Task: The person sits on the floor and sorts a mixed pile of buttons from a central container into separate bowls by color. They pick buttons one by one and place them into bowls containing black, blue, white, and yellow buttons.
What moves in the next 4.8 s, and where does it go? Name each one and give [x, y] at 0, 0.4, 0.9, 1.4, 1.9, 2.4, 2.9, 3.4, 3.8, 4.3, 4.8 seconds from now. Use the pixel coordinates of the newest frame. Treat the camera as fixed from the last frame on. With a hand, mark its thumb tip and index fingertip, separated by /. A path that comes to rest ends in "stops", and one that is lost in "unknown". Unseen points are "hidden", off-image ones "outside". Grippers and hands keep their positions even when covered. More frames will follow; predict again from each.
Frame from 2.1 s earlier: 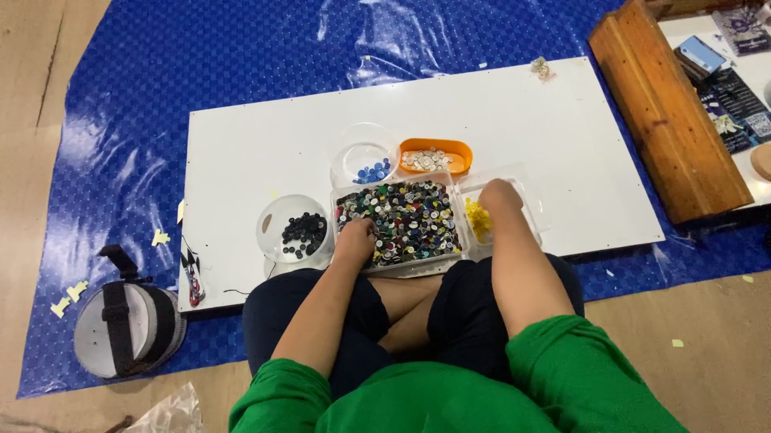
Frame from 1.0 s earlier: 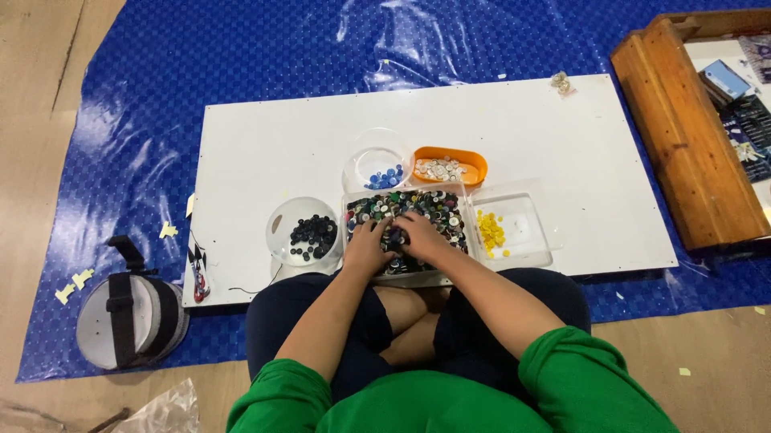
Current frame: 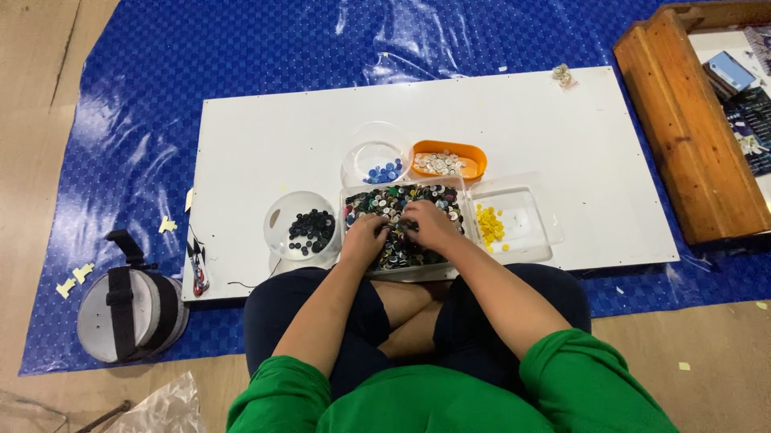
small yellow button: hidden hidden hidden hidden hidden hidden hidden hidden [389, 225] [452, 202] [503, 211]
left hand: [387, 231]/[390, 222] [386, 225]/[390, 221] [395, 246]/[389, 218] [394, 243]/[388, 224] [385, 231]/[386, 229] [376, 230]/[378, 232] [371, 230]/[378, 235] [370, 228]/[376, 233] [372, 228]/[379, 232] [395, 247]/[389, 231] [385, 233]/[387, 222]
right hand: [406, 231]/[403, 221] [405, 234]/[401, 223] [428, 204]/[425, 196] [404, 234]/[400, 219] [421, 217]/[415, 214] [393, 234]/[391, 225] [388, 242]/[388, 231] [387, 244]/[386, 235] [386, 241]/[388, 235] [454, 203]/[454, 203] [507, 211]/[501, 204]

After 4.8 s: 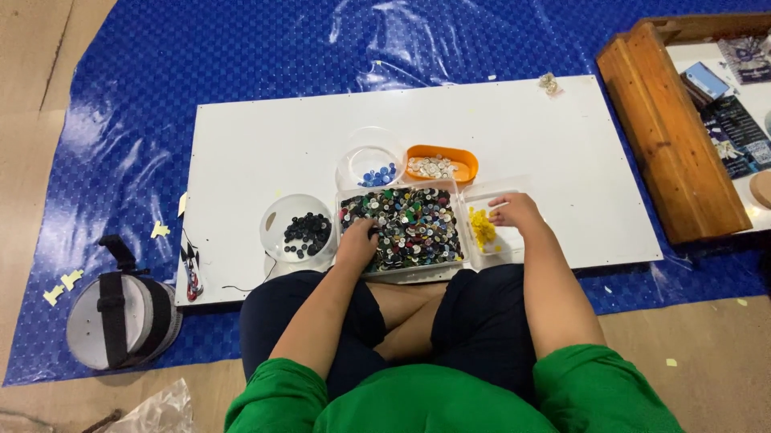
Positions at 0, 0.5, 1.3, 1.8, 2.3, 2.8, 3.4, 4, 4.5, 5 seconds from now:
yellow button: hidden hidden [403, 198] [403, 198] [406, 197] [409, 196] [412, 210] [436, 201] [473, 206] hidden
left hand: [376, 236]/[377, 225] [377, 233]/[373, 224] [389, 254]/[379, 219] [376, 240]/[372, 225] [388, 247]/[382, 218] [388, 244]/[383, 224] [384, 237]/[382, 227] [390, 237]/[386, 227] [388, 251]/[387, 232] [372, 236]/[376, 229]
right hand: [494, 213]/[488, 206] [475, 208]/[471, 204] [404, 246]/[396, 217] [411, 231]/[408, 202] [390, 237]/[395, 209] [417, 204]/[409, 199] [413, 214]/[412, 212] [438, 200]/[438, 196] [471, 204]/[472, 198] [477, 213]/[477, 211]

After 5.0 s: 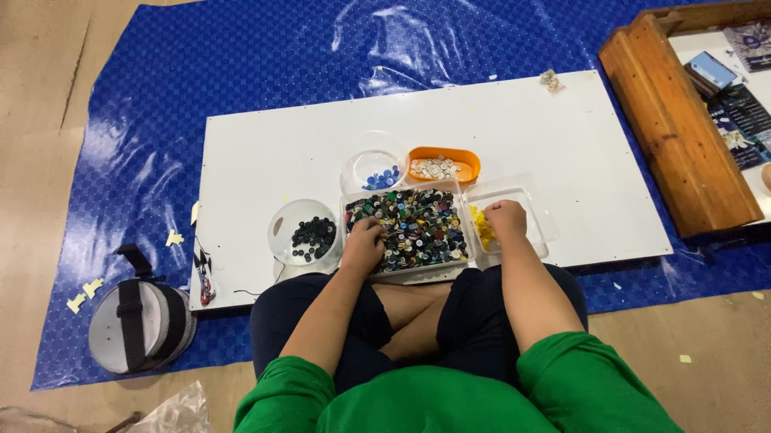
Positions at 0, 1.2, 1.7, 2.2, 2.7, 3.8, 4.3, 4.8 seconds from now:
left hand: [381, 240]/[384, 233] [403, 231]/[398, 220] [407, 225]/[408, 223] [407, 213]/[410, 204] [387, 235]/[385, 234] [380, 230]/[386, 220] stops
right hand: [486, 214]/[486, 213] [484, 206]/[486, 205] [480, 200]/[480, 201] [472, 198]/[471, 198] [434, 216]/[427, 208] [411, 234]/[390, 211] [416, 230]/[399, 206] [412, 230]/[398, 208]

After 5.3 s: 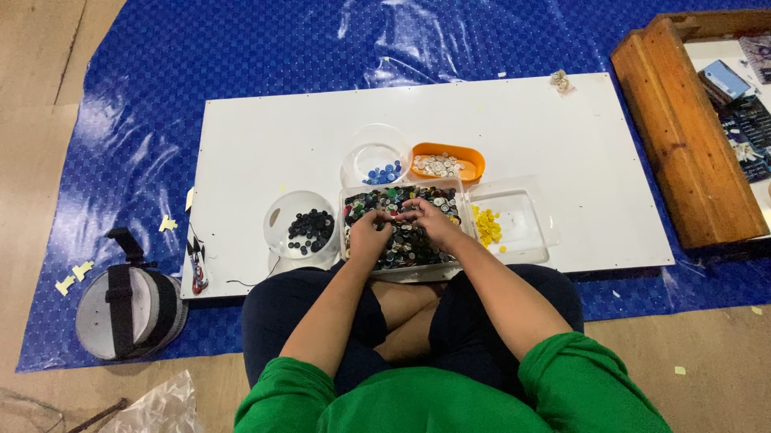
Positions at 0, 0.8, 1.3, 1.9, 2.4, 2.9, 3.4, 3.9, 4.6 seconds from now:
black button: [388, 219] [317, 220] [314, 222] [311, 220] [312, 218] hidden hidden hidden hidden
left hand: [389, 226]/[390, 220] [315, 231]/[315, 228] [317, 228]/[317, 227] [314, 225]/[314, 222] [311, 225]/[313, 221] [337, 216]/[339, 210] [381, 246]/[381, 231] [388, 253]/[391, 242] [386, 251]/[385, 247]
right hand: [416, 225]/[403, 203] [399, 222]/[397, 210] [403, 224]/[402, 216] [404, 218]/[405, 206] [403, 221]/[402, 208] [406, 227]/[399, 211] [427, 224]/[424, 221] [422, 222]/[419, 219] [420, 223]/[420, 222]

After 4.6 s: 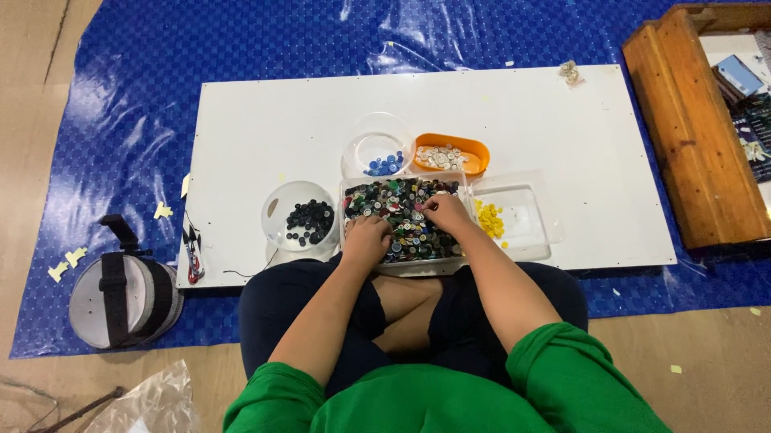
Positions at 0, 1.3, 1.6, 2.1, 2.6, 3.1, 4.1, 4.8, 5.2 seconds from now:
pale yellow button: [420, 208] [435, 199] [461, 188] hidden hidden hidden hidden hidden hidden
left hand: [389, 238]/[388, 234] [377, 224]/[382, 224] [376, 227]/[381, 223] [395, 248]/[388, 216] [376, 227]/[381, 215] [365, 216]/[371, 212] [360, 209]/[368, 209] [378, 210]/[383, 202] [377, 209]/[385, 199]
right hand: [425, 210]/[424, 210] [434, 200]/[430, 190] [462, 199]/[460, 186] [496, 200]/[498, 197] [402, 236]/[396, 230] [374, 257]/[368, 250] [412, 222]/[432, 202] [413, 204]/[408, 192] [412, 203]/[400, 193]

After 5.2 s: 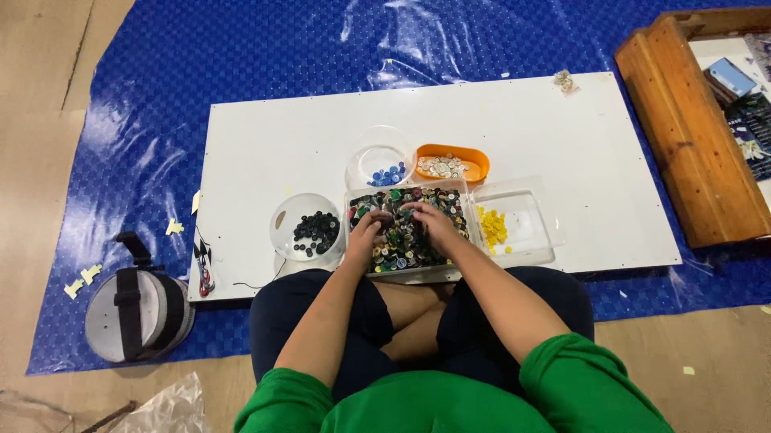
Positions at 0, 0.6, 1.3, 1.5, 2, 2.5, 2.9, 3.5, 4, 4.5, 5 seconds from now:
small yellow button: hidden hidden hidden hidden hidden [397, 228] [403, 223] [494, 218] hidden hidden hidden
left hand: [378, 221]/[386, 211] [384, 235]/[394, 221] [387, 242]/[394, 222] [386, 242]/[394, 223] [385, 241]/[394, 223] [388, 241]/[392, 226] [388, 239]/[388, 235] [397, 248]/[393, 240] [411, 246]/[395, 207] [417, 231]/[408, 203] [392, 232]/[392, 218]
right hand: [412, 215]/[400, 205] [401, 243]/[405, 206] [409, 229]/[404, 224] [402, 231]/[401, 225] [401, 234]/[399, 229] [397, 242]/[398, 235] [408, 223]/[406, 226] [488, 217]/[496, 217] [500, 223]/[506, 226] stops

